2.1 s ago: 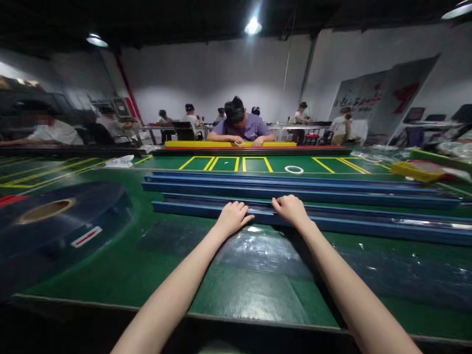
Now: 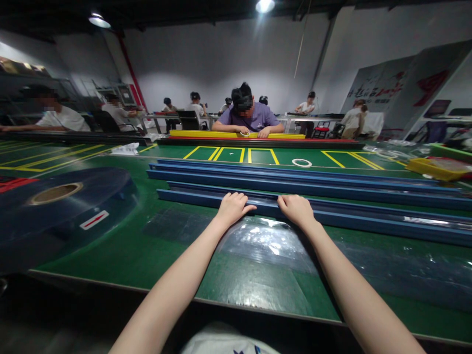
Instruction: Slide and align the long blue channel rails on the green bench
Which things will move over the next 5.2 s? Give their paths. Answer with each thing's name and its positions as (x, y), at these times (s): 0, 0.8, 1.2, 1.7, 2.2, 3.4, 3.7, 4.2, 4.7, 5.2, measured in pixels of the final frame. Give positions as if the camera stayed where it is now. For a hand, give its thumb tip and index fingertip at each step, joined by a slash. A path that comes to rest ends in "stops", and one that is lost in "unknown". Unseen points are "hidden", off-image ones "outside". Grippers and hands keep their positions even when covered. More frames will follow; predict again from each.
long blue channel rail: (316, 213) (316, 213) (316, 213) (316, 213) (315, 213) (306, 212) stops
left hand: (256, 208)/(244, 205) (256, 208)/(244, 205) (255, 208)/(246, 204) (256, 208)/(248, 203) (256, 208)/(247, 203) (231, 204)/(227, 198) (228, 203)/(223, 199) stops

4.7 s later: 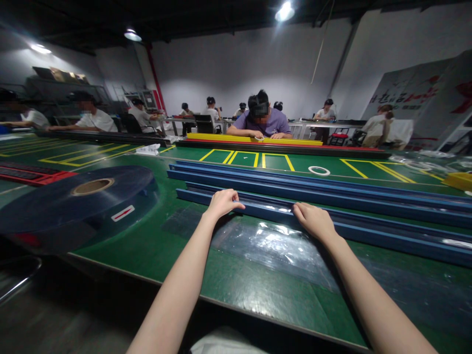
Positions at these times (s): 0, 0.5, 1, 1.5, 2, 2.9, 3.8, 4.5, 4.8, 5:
long blue channel rail: (326, 224) (324, 223) (315, 220) (308, 217) (309, 220) (316, 226) (318, 229) (314, 228) stops
left hand: (244, 206)/(236, 204) (244, 206)/(236, 203) (244, 206)/(238, 205) (241, 207)/(237, 205) (238, 209)/(231, 207) (242, 214)/(234, 212) (235, 216)/(229, 211) stops
right hand: (294, 207)/(296, 215) (293, 206)/(293, 211) (255, 209)/(257, 195) (244, 214)/(246, 196) (250, 215)/(251, 197) (264, 223)/(262, 202) (264, 223)/(263, 204) (263, 223)/(263, 204) (248, 218)/(251, 202) (242, 213)/(249, 203)

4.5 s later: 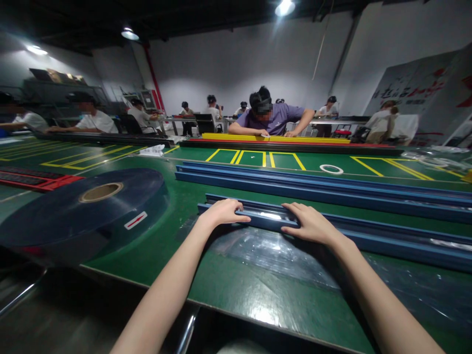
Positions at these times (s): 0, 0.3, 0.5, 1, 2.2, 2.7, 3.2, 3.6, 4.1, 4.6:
long blue channel rail: (342, 233) (339, 232) (339, 233) (341, 231) (339, 231) (338, 231) (338, 231) (344, 232) (354, 234) (356, 232)
left hand: (250, 219)/(242, 214) (251, 220)/(242, 215) (250, 220)/(242, 215) (252, 213)/(243, 216) (224, 198)/(219, 207) (218, 197)/(214, 204) (212, 186)/(210, 190) (257, 205)/(252, 201) (309, 229)/(299, 209) (312, 233)/(297, 208)
right hand: (283, 228)/(280, 206) (268, 222)/(268, 204) (261, 217)/(266, 206) (260, 220)/(268, 207) (260, 220)/(268, 206) (260, 219)/(268, 206) (260, 219)/(267, 207) (268, 214)/(269, 207) (321, 211)/(317, 216) (326, 219)/(321, 213)

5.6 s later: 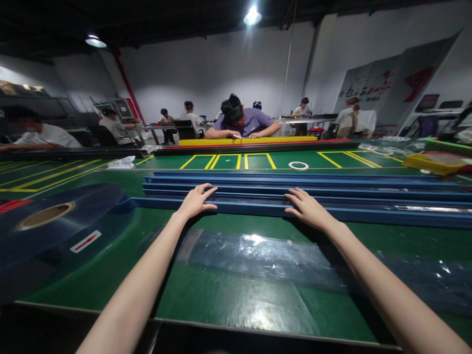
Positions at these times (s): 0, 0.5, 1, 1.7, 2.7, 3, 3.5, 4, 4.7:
long blue channel rail: (302, 207) (300, 204) (301, 201) (298, 194) stops
left hand: (217, 205)/(217, 189) (231, 202)/(229, 187) (231, 198)/(230, 185) (229, 193)/(229, 181) (226, 190)/(225, 182) (235, 177)/(232, 173) (251, 173)/(250, 168) (256, 173)/(252, 171) (256, 173)/(253, 167)
right hand: (286, 209)/(285, 196) (283, 203)/(282, 193) (282, 199)/(279, 190) (276, 192)/(274, 184) (272, 192)/(272, 184) (276, 179)/(274, 178) (280, 175)/(281, 169) (275, 173)/(279, 174) (275, 174)/(281, 170)

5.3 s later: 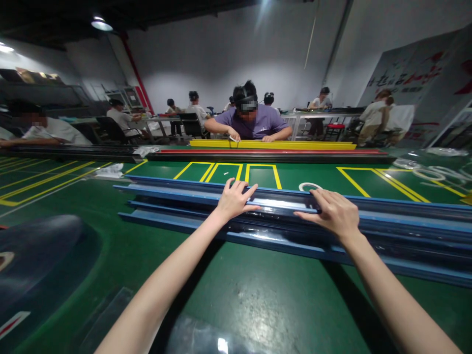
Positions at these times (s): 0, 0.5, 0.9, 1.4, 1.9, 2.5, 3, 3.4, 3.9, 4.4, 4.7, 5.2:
long blue channel rail: (304, 207) (305, 245) (308, 264) (308, 268) (305, 264) (296, 265) (286, 260) (282, 259) (268, 256) (236, 251) (210, 246) (207, 243)
left hand: (261, 208)/(256, 186) (282, 259)/(264, 230) (284, 278)/(263, 250) (281, 280)/(261, 253) (269, 269)/(253, 245) (251, 268)/(242, 241) (226, 257)/(221, 234) (208, 251)/(207, 230) (240, 251)/(243, 242) (250, 249)/(249, 243) (245, 249)/(245, 243) (233, 245)/(238, 240)
right hand: (298, 210)/(308, 192) (326, 260)/(336, 237) (329, 278)/(336, 255) (324, 280)/(331, 258) (308, 273)/(320, 252) (289, 274)/(302, 253) (287, 265)/(287, 244) (322, 261)/(324, 258) (306, 257)/(310, 257) (270, 254)/(273, 250) (263, 256)/(269, 254) (341, 266)/(337, 264)

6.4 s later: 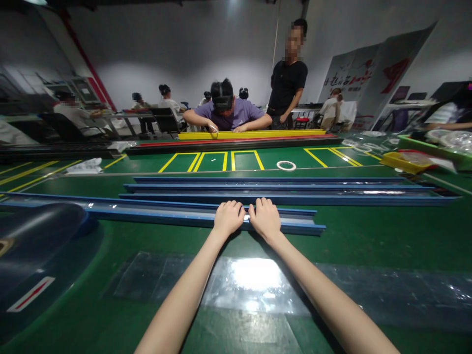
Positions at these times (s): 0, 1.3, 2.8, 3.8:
long blue channel rail: (153, 211) (144, 209) stops
clear plastic film strip: (264, 285) (264, 285) (259, 283) (233, 218)
left hand: (243, 208)/(242, 210) (235, 207)/(235, 202) (235, 206)/(236, 202) (224, 205)/(223, 208)
right hand: (251, 206)/(255, 208) (279, 202)/(279, 204) (280, 263)/(278, 262) (286, 221)/(282, 209)

